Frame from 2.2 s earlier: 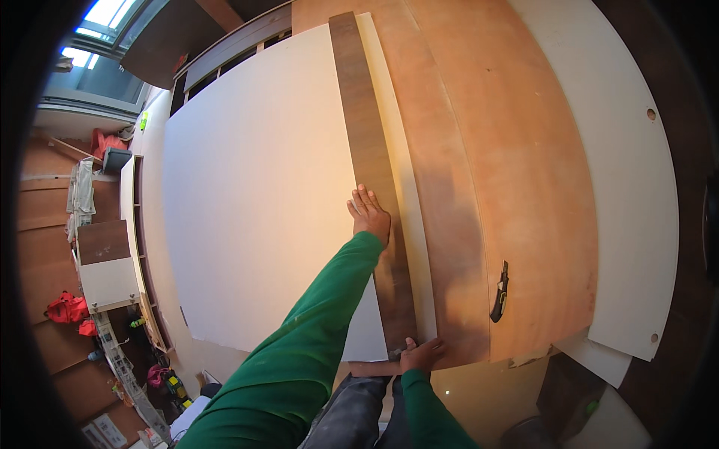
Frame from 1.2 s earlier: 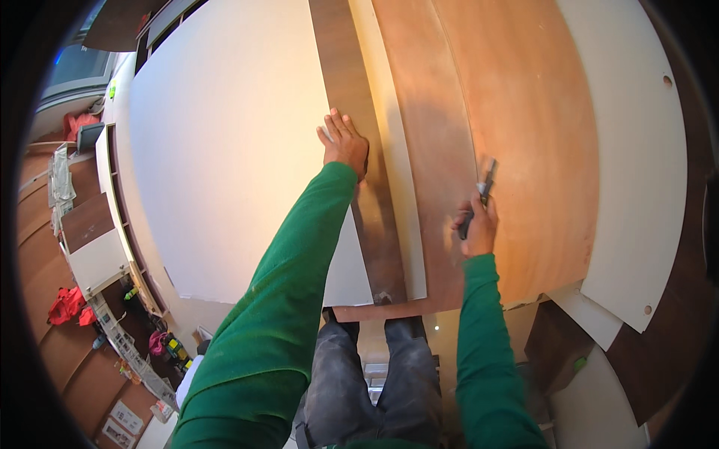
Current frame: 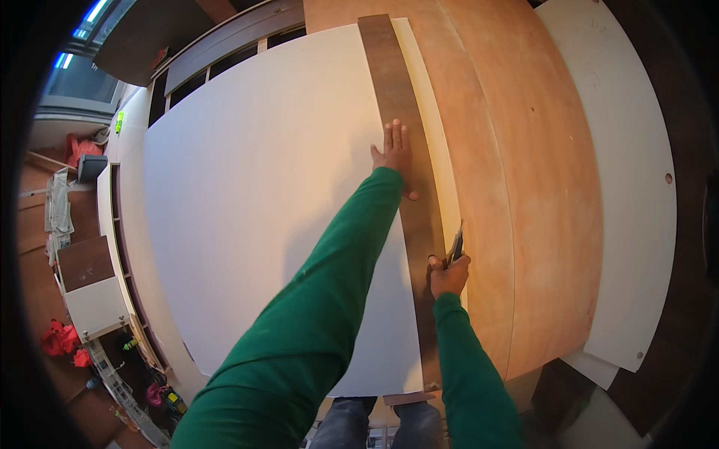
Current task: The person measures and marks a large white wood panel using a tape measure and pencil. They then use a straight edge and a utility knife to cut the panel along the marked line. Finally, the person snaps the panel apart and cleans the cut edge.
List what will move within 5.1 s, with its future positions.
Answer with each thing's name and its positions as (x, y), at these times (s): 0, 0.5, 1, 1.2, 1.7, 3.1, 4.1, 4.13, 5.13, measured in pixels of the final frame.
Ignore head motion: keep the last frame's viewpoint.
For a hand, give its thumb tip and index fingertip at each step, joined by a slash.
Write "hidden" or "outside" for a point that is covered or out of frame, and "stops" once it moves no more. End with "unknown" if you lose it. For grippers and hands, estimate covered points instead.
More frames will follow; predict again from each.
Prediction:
black and yellow utility knife: (455, 249) (454, 262) (449, 269) (446, 270) (443, 276) (392, 35) (387, 36) (387, 36) (428, 188)
long dark wooden straight edge: (411, 180) (405, 162) (398, 153) (397, 150) (388, 146) (393, 123) (395, 129) (395, 130) (396, 152)
left hand: (414, 198)/(401, 126) (412, 206)/(400, 136) (399, 206)/(395, 136) (406, 174)/(393, 106) (401, 158)/(390, 91) (399, 133)/(385, 72) (400, 131)/(385, 71) (400, 131)/(385, 71) (394, 127)/(384, 67)
right hand: (434, 258)/(456, 260) (428, 271)/(456, 267) (425, 273)/(457, 266) (421, 275)/(454, 268) (416, 279)/(447, 277) (393, 36)/(399, 44) (385, 46)/(391, 45) (385, 45)/(391, 45) (428, 199)/(437, 200)

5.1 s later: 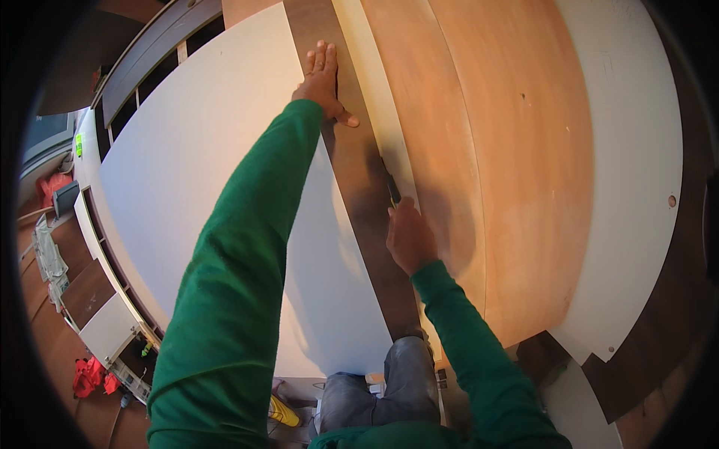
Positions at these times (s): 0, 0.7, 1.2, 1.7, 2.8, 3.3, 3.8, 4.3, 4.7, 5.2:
black and yellow utility knife: (393, 190) (420, 323) (450, 307) outside (339, 12) (405, 236) (434, 288) (406, 250) (412, 240) (434, 284)
long dark wooden straight edge: (354, 152) (357, 180) (352, 155) (350, 136) (352, 136) (354, 150) (351, 157) (366, 190) (383, 235) (376, 259)
left hand: (349, 121)/(330, 45) (345, 115)/(328, 35) (348, 125)/(328, 47) (351, 129)/(329, 50) (354, 124)/(329, 47) (351, 121)/(330, 44) (343, 116)/(326, 41) (377, 281)/(379, 242) (397, 298)/(385, 262) (391, 306)/(377, 250)
right hand: (391, 212)/(402, 211) (417, 336)/(426, 335) (446, 332)/(453, 321) (346, 9)/(359, 16) (344, 39)/(351, 28) (402, 254)/(413, 254) (414, 296)/(428, 294) (397, 266)/(416, 260) (401, 255)/(417, 251) (432, 297)/(438, 287)

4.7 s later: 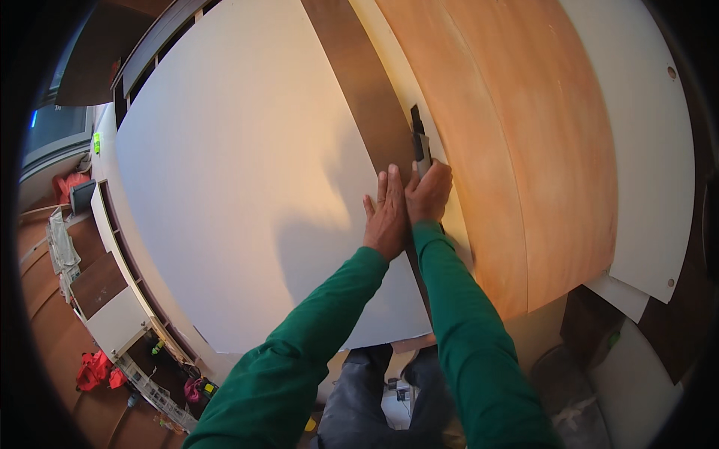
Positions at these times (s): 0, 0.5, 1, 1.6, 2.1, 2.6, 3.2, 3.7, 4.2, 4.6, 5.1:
black and yellow utility knife: (421, 145) (472, 202) (432, 164) (438, 199) (466, 315) (469, 341) (482, 327) (444, 187) (418, 153) (459, 284) (466, 339)
long dark wooden straight edge: (389, 140) (408, 190) (418, 190) (417, 219) (423, 237) (420, 241) (418, 231) (415, 214) (408, 199) (416, 222) (417, 235)
left hand: (416, 220)/(395, 171) (410, 232)/(383, 153) (411, 233)/(377, 153) (408, 227)/(379, 150) (410, 220)/(380, 144) (410, 218)/(374, 137) (409, 219)/(378, 140) (410, 228)/(378, 148) (415, 230)/(383, 152) (410, 223)/(381, 147) (409, 216)/(378, 136)
right hand: (412, 164)/(430, 159) (454, 194)/(459, 187) (413, 163)/(422, 162) (421, 194)/(432, 195) (454, 313)/(463, 310) (460, 343)/(469, 340) (468, 328)/(479, 313) (425, 179)/(435, 181) (408, 152)/(420, 153) (445, 279)/(455, 277) (459, 348)/(467, 344)

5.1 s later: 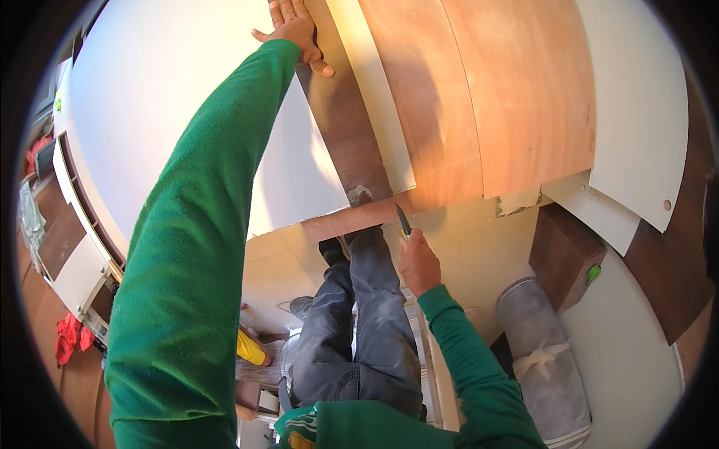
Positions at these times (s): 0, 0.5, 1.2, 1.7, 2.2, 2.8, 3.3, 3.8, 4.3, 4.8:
black and yellow utility knife: (404, 223) (509, 145) (491, 79) stops
long dark wooden straight edge: (325, 73) (311, 23) outside outside outside outside stops
large white wood panel: (197, 95) (197, 95) (197, 95) (197, 95) (214, 82) (201, 97) (199, 80) (196, 79) (189, 78) (137, 89)
left hand: (328, 71)/outside (346, 80)/(309, 0) (349, 110)/(318, 102) (470, 82)/(460, 94) (301, 218)/(325, 221) (295, 201)/(322, 204) (276, 236)/(296, 207) (279, 238)/(295, 195) (269, 240)/(285, 211) (239, 268)/(261, 232)
right hand: (402, 247)/(413, 243) (498, 158)/(513, 147) (361, 168)/(406, 132) (463, 204)/(511, 171) (515, 150)/(549, 131) (396, 43)/(403, 54) (400, 1)/(414, 21) outside/(402, 19) outside/(349, 6) outside

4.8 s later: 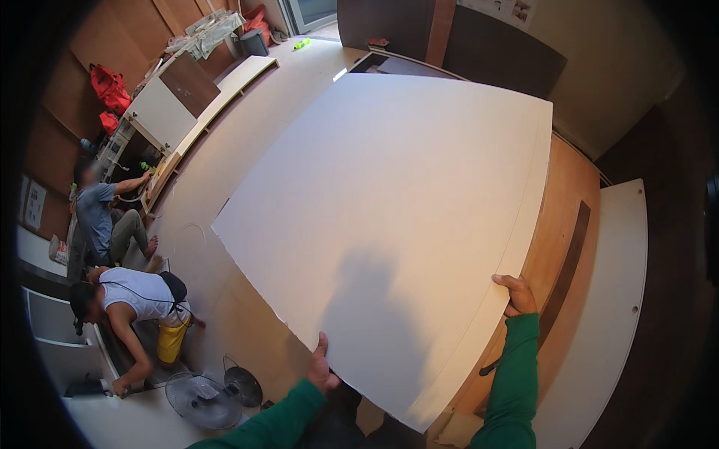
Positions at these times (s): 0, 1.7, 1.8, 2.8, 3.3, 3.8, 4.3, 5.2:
large white wood panel: (404, 213) (275, 82) (272, 77) (211, 46) (201, 55) (208, 53) (210, 59) (213, 73)
left hand: (320, 333)/(343, 332) (115, 185)/(123, 178) (109, 182)/(120, 178) unknown
right hand: (496, 277)/(491, 267) outside outside unknown

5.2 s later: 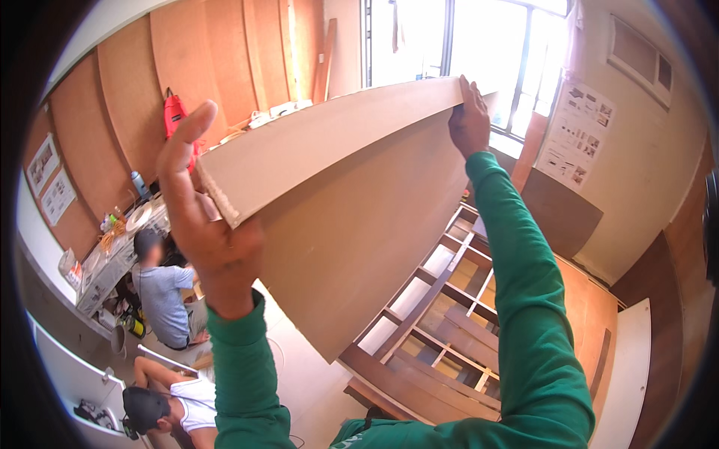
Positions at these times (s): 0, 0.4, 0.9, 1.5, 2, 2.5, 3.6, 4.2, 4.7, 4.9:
black and yellow utility knife: hidden (554, 440) (554, 440) (554, 440) (554, 440) (554, 440) hidden (507, 427) (508, 421) (500, 443)
large white wood panel: (354, 208) (398, 215) (379, 217) (378, 258) (305, 230) (295, 217) (362, 196) (362, 208) (370, 208) (359, 212)
left hand: (261, 174)/(216, 116) (252, 245)/(233, 218) (338, 398)/(332, 384) (319, 392)/(306, 380) (178, 187)/(160, 173) (157, 175)/(138, 166) (245, 222)/(226, 224) (255, 206)/(240, 203) (247, 154)/(211, 157) (233, 132)/(197, 137)
right hand: (460, 102)/(465, 76) (419, 215)/(448, 198) (455, 441)/(464, 440) outside outside outside outside (497, 426)/(499, 426) (498, 427)/(501, 426) (488, 440)/(495, 433)

